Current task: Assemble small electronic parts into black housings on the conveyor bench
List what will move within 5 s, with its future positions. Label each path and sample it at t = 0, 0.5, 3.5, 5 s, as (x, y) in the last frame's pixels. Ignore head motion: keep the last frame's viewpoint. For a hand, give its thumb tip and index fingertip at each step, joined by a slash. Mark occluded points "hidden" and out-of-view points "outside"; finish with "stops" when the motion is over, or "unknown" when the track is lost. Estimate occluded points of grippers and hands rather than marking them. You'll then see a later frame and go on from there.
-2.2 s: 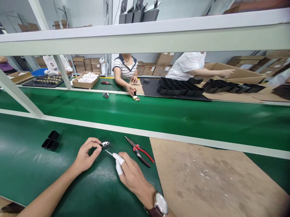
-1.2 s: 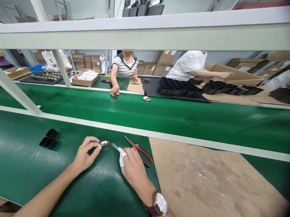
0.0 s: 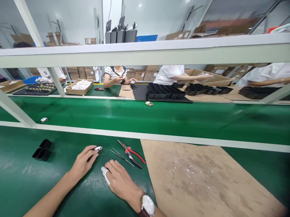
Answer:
black housing with white insert: (98, 149) (95, 135) (167, 128) (167, 128)
small white electronic part: (44, 120) (44, 120) (44, 120) (43, 150)
left hand: (96, 154)/(99, 152) (94, 138)/(95, 133) (124, 200)/(128, 196) (94, 171)/(93, 153)
right hand: (109, 174)/(105, 174) (108, 176)/(104, 172) (104, 176)/(106, 172) (98, 164)/(90, 152)

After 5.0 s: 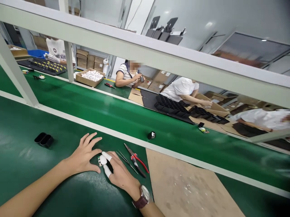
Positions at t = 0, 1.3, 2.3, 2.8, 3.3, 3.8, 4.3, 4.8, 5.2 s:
black plastic housing: hidden (89, 146) (96, 155) (101, 160) (101, 161) (102, 162) (101, 162) (104, 164) (103, 165)
small white electronic part: (102, 160) (111, 164) (133, 170) (129, 168) (124, 166) (122, 165) (119, 163) (118, 165) (115, 165)
left hand: (101, 171)/(102, 152) (92, 153)/(95, 136) unknown
right hand: (107, 165)/(101, 151) (110, 165)/(110, 154) (114, 170)/(116, 160) (118, 169)/(119, 158) (116, 170)/(117, 157) (116, 170)/(114, 157) (115, 172)/(112, 168) (111, 172)/(108, 167) (113, 170)/(108, 163)

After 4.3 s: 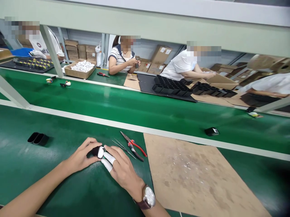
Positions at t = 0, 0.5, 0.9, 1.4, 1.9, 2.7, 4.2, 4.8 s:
metal tweezers: (124, 149) (124, 149) (124, 149) (124, 149) (113, 147) (110, 155) (114, 146) (118, 149)
black plastic housing: (95, 153) (97, 155) (97, 155) (100, 155) (102, 153) (102, 156) (103, 155) (98, 157)
left hand: (99, 156)/(102, 145) (99, 158)/(104, 146) (99, 157)/(103, 151) (98, 157)/(102, 150) (99, 157)/(102, 155) (100, 158)/(102, 150) (100, 159)/(104, 155) (99, 159)/(102, 153)
right hand: (108, 161)/(103, 157) (105, 161)/(100, 157) (107, 159)/(101, 152) (108, 156)/(105, 146) (120, 152)/(114, 149) (115, 157)/(111, 161) (119, 150)/(113, 147) (106, 160)/(100, 153)

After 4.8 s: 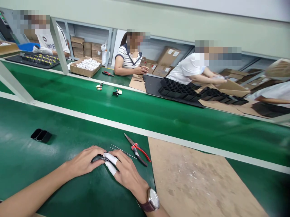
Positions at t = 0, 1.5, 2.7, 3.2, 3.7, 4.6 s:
metal tweezers: (124, 152) (121, 146) (125, 150) stops
black plastic housing: (102, 159) (96, 137) (108, 158) (107, 152) (106, 155) (104, 156)
small white electronic part: (104, 157) hidden hidden (108, 150) (107, 153) hidden
left hand: (103, 160)/(107, 154) (94, 133)/(93, 134) (107, 149)/(109, 151) (104, 154)/(107, 148) (103, 157)/(104, 141) (105, 165)/(106, 148)
right hand: (110, 162)/(105, 154) (130, 156)/(121, 151) (111, 164)/(110, 151) (114, 160)/(111, 152) (112, 161)/(106, 155) (110, 156)/(108, 152)

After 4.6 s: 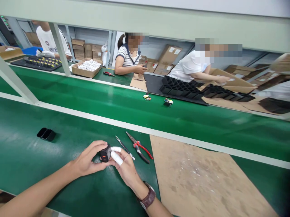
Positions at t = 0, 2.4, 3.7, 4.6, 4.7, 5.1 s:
metal tweezers: (125, 148) (120, 142) (131, 147) stops
black plastic housing: (105, 153) (95, 153) (107, 142) (107, 109) (110, 113) (110, 113)
small white electronic part: hidden (96, 153) (108, 140) (108, 107) (110, 111) (110, 111)
left hand: (107, 161)/(108, 145) (102, 149)/(102, 145) (96, 139)/(96, 131) (99, 109)/(97, 108) (100, 116)/(98, 118) (61, 130)/(58, 119)
right hand: (112, 152)/(109, 149) (128, 150)/(122, 145) (109, 160)/(107, 154) (110, 162)/(106, 156) stops

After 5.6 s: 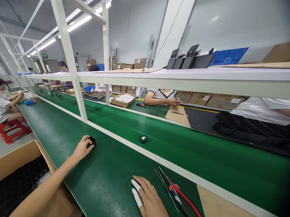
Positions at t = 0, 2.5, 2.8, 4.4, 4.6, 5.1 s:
black plastic housing: (92, 142) (127, 159) stops
small white electronic part: (80, 108) (80, 108) (80, 108) (80, 108) (80, 108) (128, 128)
left hand: (93, 144)/(91, 145) (119, 141)/(120, 145) (119, 142)/(119, 146) (119, 143)/(117, 140) (117, 134)/(114, 129) (126, 130)/(122, 125)
right hand: (137, 189)/(131, 181) (139, 189)/(134, 186) (139, 188)/(134, 185) (151, 187)/(141, 179) (149, 187)/(141, 178) (148, 189)/(143, 183)

